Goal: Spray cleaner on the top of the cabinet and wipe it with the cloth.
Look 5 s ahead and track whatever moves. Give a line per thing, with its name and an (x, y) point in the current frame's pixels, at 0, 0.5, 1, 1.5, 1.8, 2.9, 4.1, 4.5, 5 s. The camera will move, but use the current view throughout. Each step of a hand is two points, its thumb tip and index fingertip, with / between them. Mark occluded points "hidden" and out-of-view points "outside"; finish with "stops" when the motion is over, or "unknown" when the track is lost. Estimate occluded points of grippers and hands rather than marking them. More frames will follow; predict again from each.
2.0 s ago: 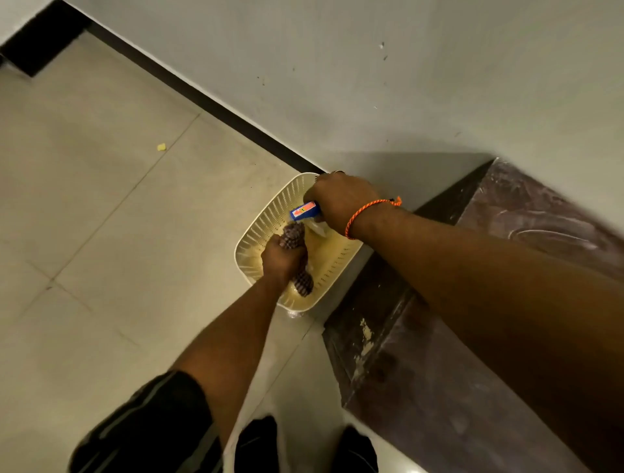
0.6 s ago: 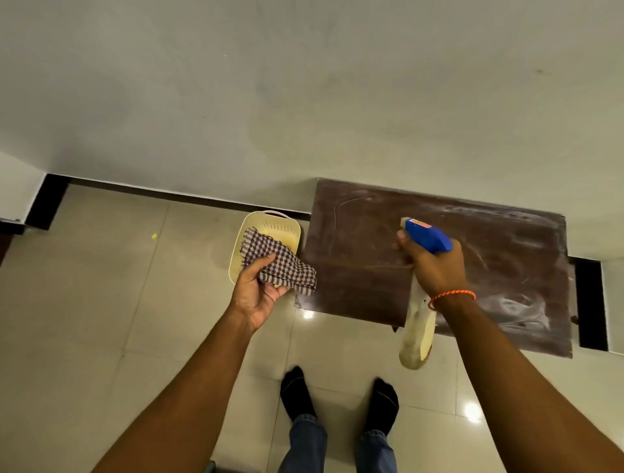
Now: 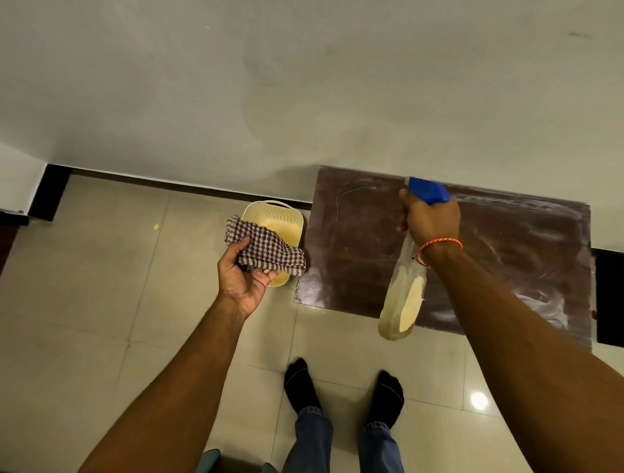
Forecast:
checkered cloth: (265, 249) (262, 252) (262, 268) (264, 282) (268, 288) (336, 247) (334, 291) (365, 207) (361, 199)
spray bottle with blue nozzle: (409, 263) (403, 286) (402, 345) (403, 390) (406, 390) (434, 364) (437, 377) (442, 366) (475, 382)
left hand: (252, 243)/(261, 234) (247, 245)/(255, 237) (250, 262)/(258, 254) (254, 279)/(259, 269) (266, 284)/(256, 271) (361, 247)/(313, 236) (362, 298)/(315, 283) (390, 211)/(342, 198) (384, 207)/(337, 195)
right hand: (405, 192)/(406, 200) (399, 216)/(398, 224) (393, 275)/(393, 284) (381, 322)/(383, 329) (386, 330)/(386, 336) (423, 320)/(417, 328) (432, 336)/(425, 341) (435, 329)/(426, 335) (469, 340)/(454, 351)

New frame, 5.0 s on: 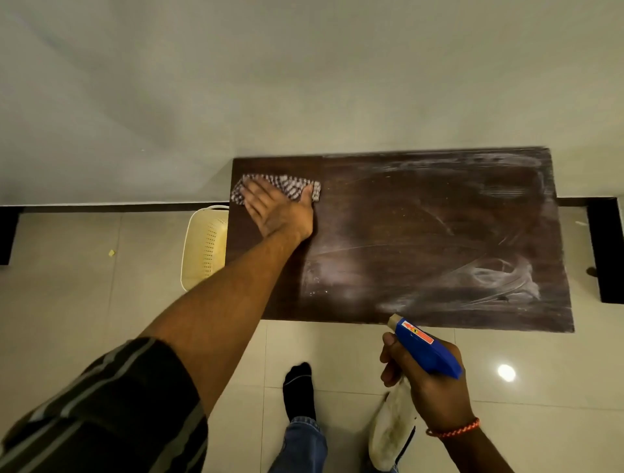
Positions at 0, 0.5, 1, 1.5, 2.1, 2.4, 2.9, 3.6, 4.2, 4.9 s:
checkered cloth: (279, 186) (277, 280) (276, 181) (276, 214) (284, 248) (289, 172) (290, 209) (304, 235) (303, 165) (302, 306)
spray bottle with blue nozzle: (403, 390) (413, 421) (414, 382) (428, 395) (425, 376) (423, 359) (418, 375) (420, 400) (441, 382) (440, 415)
left hand: (306, 191)/(252, 186) (313, 281)/(256, 276) (304, 177)/(249, 174) (305, 213)/(249, 210) (318, 251)/(261, 243) (322, 169)/(265, 166) (323, 213)/(268, 203) (339, 236)/(283, 221) (336, 166)/(279, 166) (330, 359)/(314, 288)
right hand: (388, 339)/(385, 352) (395, 365)/(390, 376) (395, 328)/(389, 333) (408, 335)/(401, 342) (404, 317)/(400, 315) (405, 307)/(400, 310) (401, 317)/(396, 312) (401, 341)/(397, 347) (426, 325)/(419, 335) (421, 341)/(419, 345)

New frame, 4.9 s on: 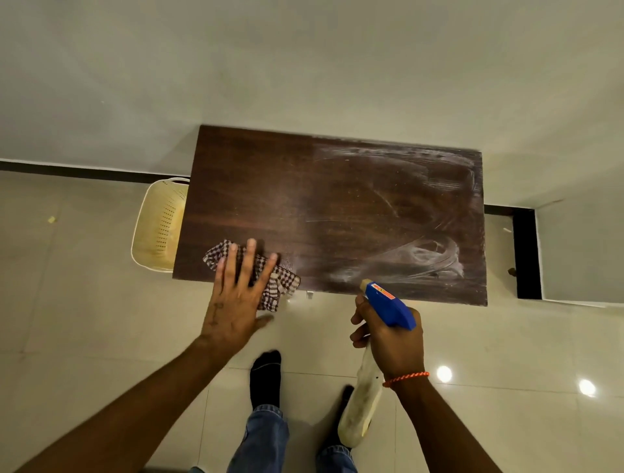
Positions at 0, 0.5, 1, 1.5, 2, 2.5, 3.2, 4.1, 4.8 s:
checkered cloth: (256, 271) (234, 241) (231, 241) (232, 234) (234, 230) (236, 230) (310, 266) (327, 194) (329, 247)
spray bottle with blue nozzle: (371, 363) (379, 365) (384, 369) (397, 307) (404, 291) (395, 369) (421, 393) (433, 350) (442, 354)
left hand: (278, 324)/(269, 254) (208, 239)/(223, 226) (227, 234)/(224, 227) (234, 237)/(225, 226) (234, 237)/(224, 224) (242, 240)/(232, 223) (352, 310)/(312, 261) (360, 202)/(338, 166) (361, 264)/(348, 227)
right hand: (361, 300)/(359, 304) (368, 298)/(366, 305) (377, 303)/(377, 308) (402, 243)/(399, 247) (416, 229)/(416, 232) (384, 311)/(385, 316) (410, 328)/(408, 333) (424, 294)/(419, 303) (431, 298)/(426, 306)

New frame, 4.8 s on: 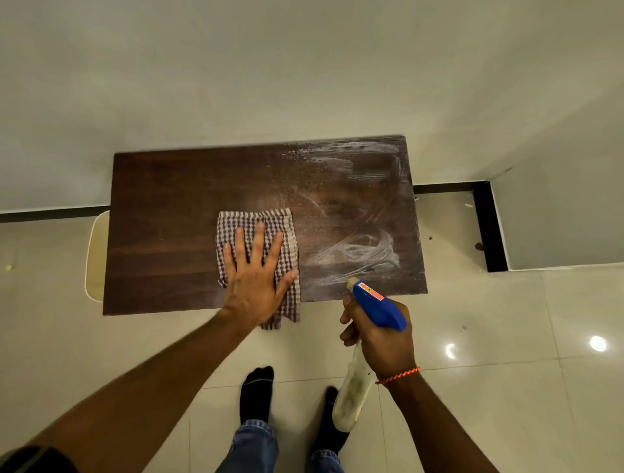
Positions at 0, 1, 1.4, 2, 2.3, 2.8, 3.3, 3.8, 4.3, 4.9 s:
checkered cloth: (257, 258) (253, 199) (257, 259) (173, 187) (133, 201) (231, 185) (262, 264) (160, 250) (248, 269) (244, 178)
spray bottle with blue nozzle: (363, 356) (368, 336) (345, 347) (336, 320) (330, 320) (354, 319) (367, 326) (360, 319) (369, 319) (385, 300)
left hand: (292, 271)/(276, 235) (282, 204)/(271, 174) (281, 279)/(275, 248) (196, 188)/(189, 159) (151, 197)/(135, 176) (261, 189)/(249, 159) (288, 281)/(281, 250) (190, 251)/(179, 225) (276, 285)/(264, 254) (260, 173)/(257, 154)
right hand: (349, 299)/(346, 308) (360, 282)/(354, 293) (336, 293)/(332, 305) (329, 272)/(324, 282) (324, 272)/(320, 283) (344, 266)/(342, 284) (353, 272)/(350, 283) (347, 268)/(344, 280) (357, 267)/(355, 281) (381, 245)/(380, 256)

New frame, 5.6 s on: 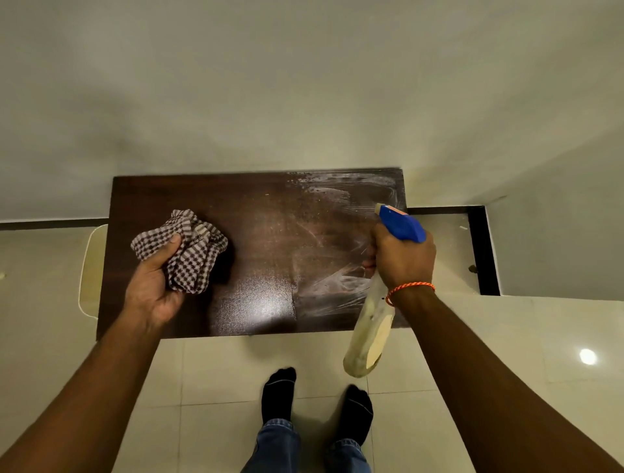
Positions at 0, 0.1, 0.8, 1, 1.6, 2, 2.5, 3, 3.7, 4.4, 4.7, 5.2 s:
checkered cloth: (185, 250) (183, 245) (198, 233) (205, 237) (219, 258) (197, 267) (281, 283) (397, 297) (203, 257) (395, 214) (388, 198) (234, 203)
spray bottle with blue nozzle: (378, 293) (379, 292) (418, 335) (418, 364) (409, 434) (382, 438) (406, 436) (447, 428) (420, 422) (450, 409) (431, 403) (415, 361)
left hand: (181, 239)/(191, 232) (179, 234)/(189, 227) (196, 224)/(202, 217) (205, 228)/(209, 223) (218, 252)/(219, 243) (197, 269)/(183, 249) (293, 298)/(281, 268) (424, 317)/(408, 278) (239, 254)/(212, 229) (418, 237)/(410, 204) (400, 216)/(401, 187) (250, 213)/(244, 184)
right hand: (378, 227)/(378, 232) (376, 227)/(378, 230) (420, 267)/(422, 279) (424, 298)/(424, 306) (403, 364)/(403, 366) (365, 371)/(366, 381) (388, 359)/(387, 367) (435, 367)/(433, 371) (404, 365)/(405, 365) (440, 364)/(440, 361) (423, 359)/(423, 350) (413, 310)/(405, 319)

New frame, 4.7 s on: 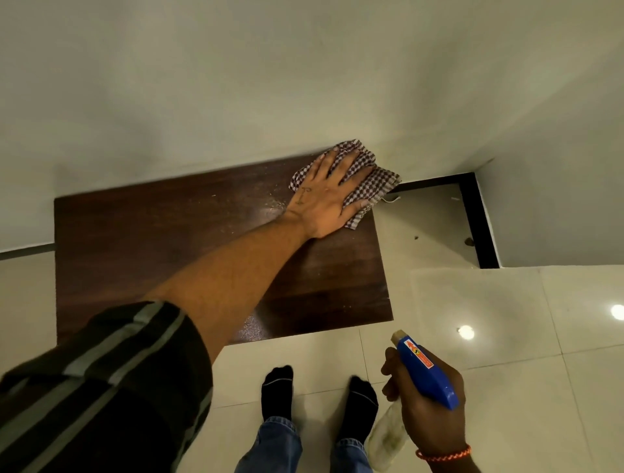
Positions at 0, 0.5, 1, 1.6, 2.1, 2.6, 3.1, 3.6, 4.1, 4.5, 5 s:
checkered cloth: (345, 182) (178, 211) (264, 196) (348, 259) (301, 301) (109, 335) (293, 294) (352, 207) (312, 189) (148, 221) (78, 263)
spray bottle with blue nozzle: (398, 410) (369, 369) (392, 355) (402, 362) (366, 379) (311, 362) (358, 361) (394, 339) (358, 337) (294, 349) (251, 360)
left hand: (360, 201)/(359, 168) (195, 220)/(188, 189) (304, 201)/(280, 169) (383, 290)/(373, 246) (317, 332)/(322, 289) (140, 360)/(133, 315) (313, 327)/(320, 281) (378, 228)/(375, 189) (330, 209)/(329, 167) (170, 232)/(158, 195) (108, 274)/(88, 241)
right hand: (388, 361)/(391, 349) (362, 312)/(360, 320) (387, 293)/(381, 307) (398, 302)/(392, 314) (360, 319)/(356, 334) (302, 301)/(299, 315) (353, 303)/(351, 318) (387, 278)/(383, 298) (354, 280)/(352, 297) (283, 295)/(284, 309) (241, 304)/(238, 325)

